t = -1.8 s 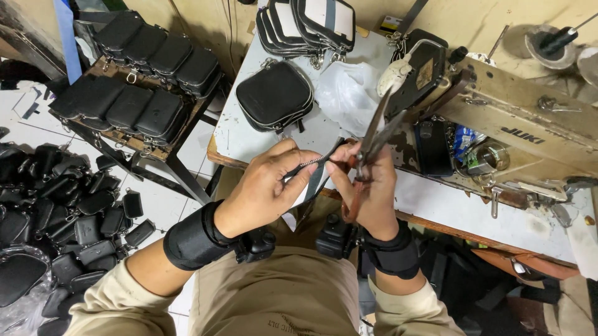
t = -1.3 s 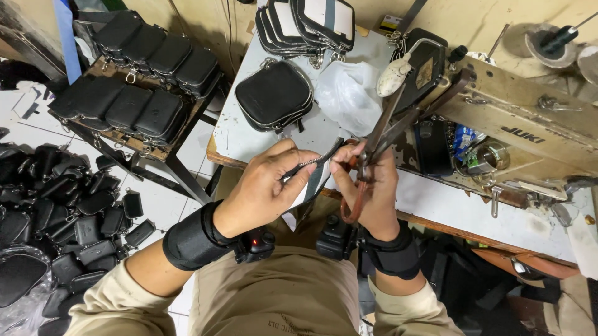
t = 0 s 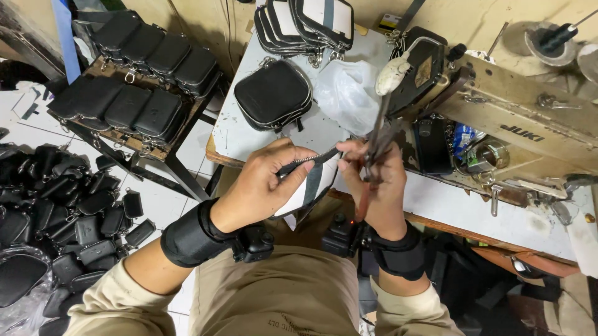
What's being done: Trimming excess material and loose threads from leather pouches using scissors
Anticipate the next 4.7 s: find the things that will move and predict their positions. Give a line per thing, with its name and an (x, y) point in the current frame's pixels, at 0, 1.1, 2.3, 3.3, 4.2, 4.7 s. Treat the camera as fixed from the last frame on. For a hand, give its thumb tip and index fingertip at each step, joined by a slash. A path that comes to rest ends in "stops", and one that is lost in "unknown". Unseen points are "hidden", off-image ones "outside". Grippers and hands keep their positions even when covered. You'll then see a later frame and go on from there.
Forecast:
large scissors with red-brown handles: (371, 161) (369, 163) (349, 171) (344, 172) (342, 172) (358, 164)
left hand: (307, 164)/(319, 157) (301, 157)/(308, 134) (307, 167)/(316, 142) stops
right hand: (341, 158)/(357, 151) (344, 162)/(360, 155) (335, 166)/(346, 158) (333, 176)/(344, 163) (326, 176)/(339, 161) (332, 164)/(352, 151)

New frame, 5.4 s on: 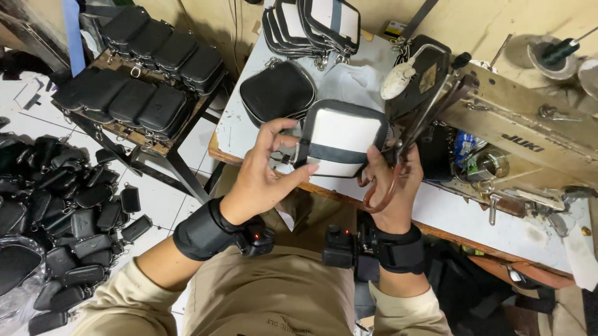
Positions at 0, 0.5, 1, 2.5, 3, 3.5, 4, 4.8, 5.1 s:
large scissors with red-brown handles: (402, 149) (402, 147) (400, 156) (403, 160) stops
left hand: (311, 172)/(292, 124) (302, 167)/(315, 161) (298, 153)/(303, 163) (295, 145)/(296, 146) (303, 150)/(303, 149) (307, 150)/(306, 149) (307, 151)/(305, 148) (303, 146)/(307, 148) (310, 151)/(306, 144)
right hand: (368, 147)/(386, 146) (374, 144)/(387, 145) (367, 148)/(385, 151) (376, 152)/(393, 154) stops

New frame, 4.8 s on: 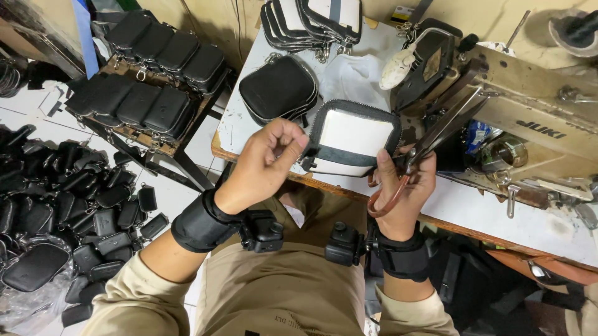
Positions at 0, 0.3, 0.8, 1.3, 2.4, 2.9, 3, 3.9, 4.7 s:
white pouch with black trim and grey stripe: (353, 138) (352, 137) (353, 137) (342, 142) (340, 143) (337, 144) (341, 144) (343, 143) (335, 147)
large scissors with red-brown handles: (413, 156) (411, 155) (413, 154) (407, 158) (364, 176) (361, 177) (367, 176) (365, 176) (401, 152)
left hand: (302, 142)/(306, 143) (309, 147)/(305, 140) (302, 154)/(291, 129) (298, 164)/(315, 159) (298, 164)/(318, 164) (299, 164)/(317, 163) (300, 163)/(316, 161) (302, 165)/(321, 165) (294, 153)/(269, 103)
right hand: (380, 150)/(401, 149) (377, 151)/(397, 147) (381, 148)/(399, 151) (378, 161)/(405, 155) (360, 180)/(375, 168) (352, 180)/(368, 168) (355, 180)/(371, 169) (347, 180)/(371, 171) (367, 153)/(382, 151)

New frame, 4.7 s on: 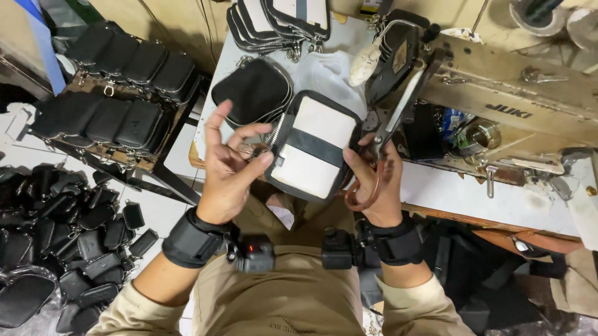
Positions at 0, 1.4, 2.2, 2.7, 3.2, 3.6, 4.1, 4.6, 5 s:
white pouch with black trim and grey stripe: (314, 147) (274, 123) (259, 124) (262, 123) (265, 124) (264, 124) (264, 124) (255, 120) (257, 120)
large scissors with red-brown handles: (379, 146) (341, 169) (349, 170) (346, 170) (345, 175) (344, 176) (344, 178) (351, 177) (340, 179)
left hand: (272, 157)/(242, 109) (268, 157)/(265, 136) (281, 168)/(265, 126) (288, 168)/(271, 127) (288, 168)/(272, 128) (287, 167)/(271, 128) (288, 168)/(272, 128) (275, 150)/(258, 115) (284, 154)/(264, 120)
right hand: (346, 150)/(361, 146) (305, 182)/(318, 166) (327, 177)/(347, 161) (324, 175)/(348, 157) (322, 179)/(344, 164) (323, 181)/(341, 165) (319, 183)/(339, 167) (328, 185)/(342, 181) (321, 187)/(341, 170)

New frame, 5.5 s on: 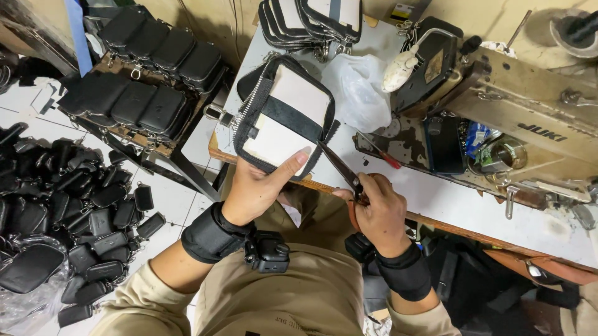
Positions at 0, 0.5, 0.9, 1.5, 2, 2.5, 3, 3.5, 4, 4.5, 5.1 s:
white pouch with black trim and grey stripe: (286, 118) (283, 119) (284, 119) (289, 121) (323, 171) (321, 161) (308, 180) (309, 189) (311, 183) (312, 187) (309, 176)
large scissors with red-brown handles: (357, 187) (364, 188) (361, 187) (377, 180) (387, 164) (394, 158) (341, 163) (340, 161) (366, 163) (353, 162) (381, 157)
left hand: (309, 156)/(291, 122) (299, 146)/(292, 118) (301, 149)/(290, 118) (309, 157)/(298, 123) (320, 202)/(328, 171) (301, 157)/(302, 134) (319, 168)/(325, 149) (324, 177)/(333, 160) (313, 168)/(316, 155) (315, 175)/(321, 164) (313, 165)/(317, 154)
right hand: (335, 191)/(358, 177) (344, 187)/(366, 174) (340, 188)/(363, 175) (350, 183)/(364, 175) (362, 158)/(379, 151) (365, 153)/(382, 147) (316, 162)/(336, 152) (321, 163)/(332, 154) (335, 155)/(348, 149) (325, 157)/(337, 151) (344, 169)/(363, 161)

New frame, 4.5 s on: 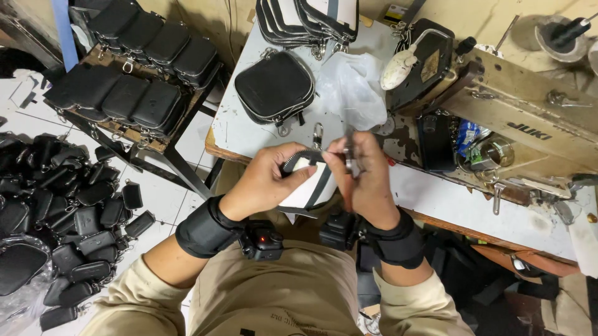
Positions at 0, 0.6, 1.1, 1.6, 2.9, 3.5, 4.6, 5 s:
white pouch with black trim and grey stripe: (309, 182) (307, 171) stops
large scissors with red-brown handles: (350, 157) (378, 152) (358, 163) (352, 161) (361, 157) stops
right hand: (322, 152)/(334, 145) (341, 164)/(360, 155) (329, 164)/(345, 156) (325, 165)/(342, 156) (331, 157)/(346, 152) (328, 159)/(345, 153) (330, 159)/(347, 151) (333, 158)/(345, 152)

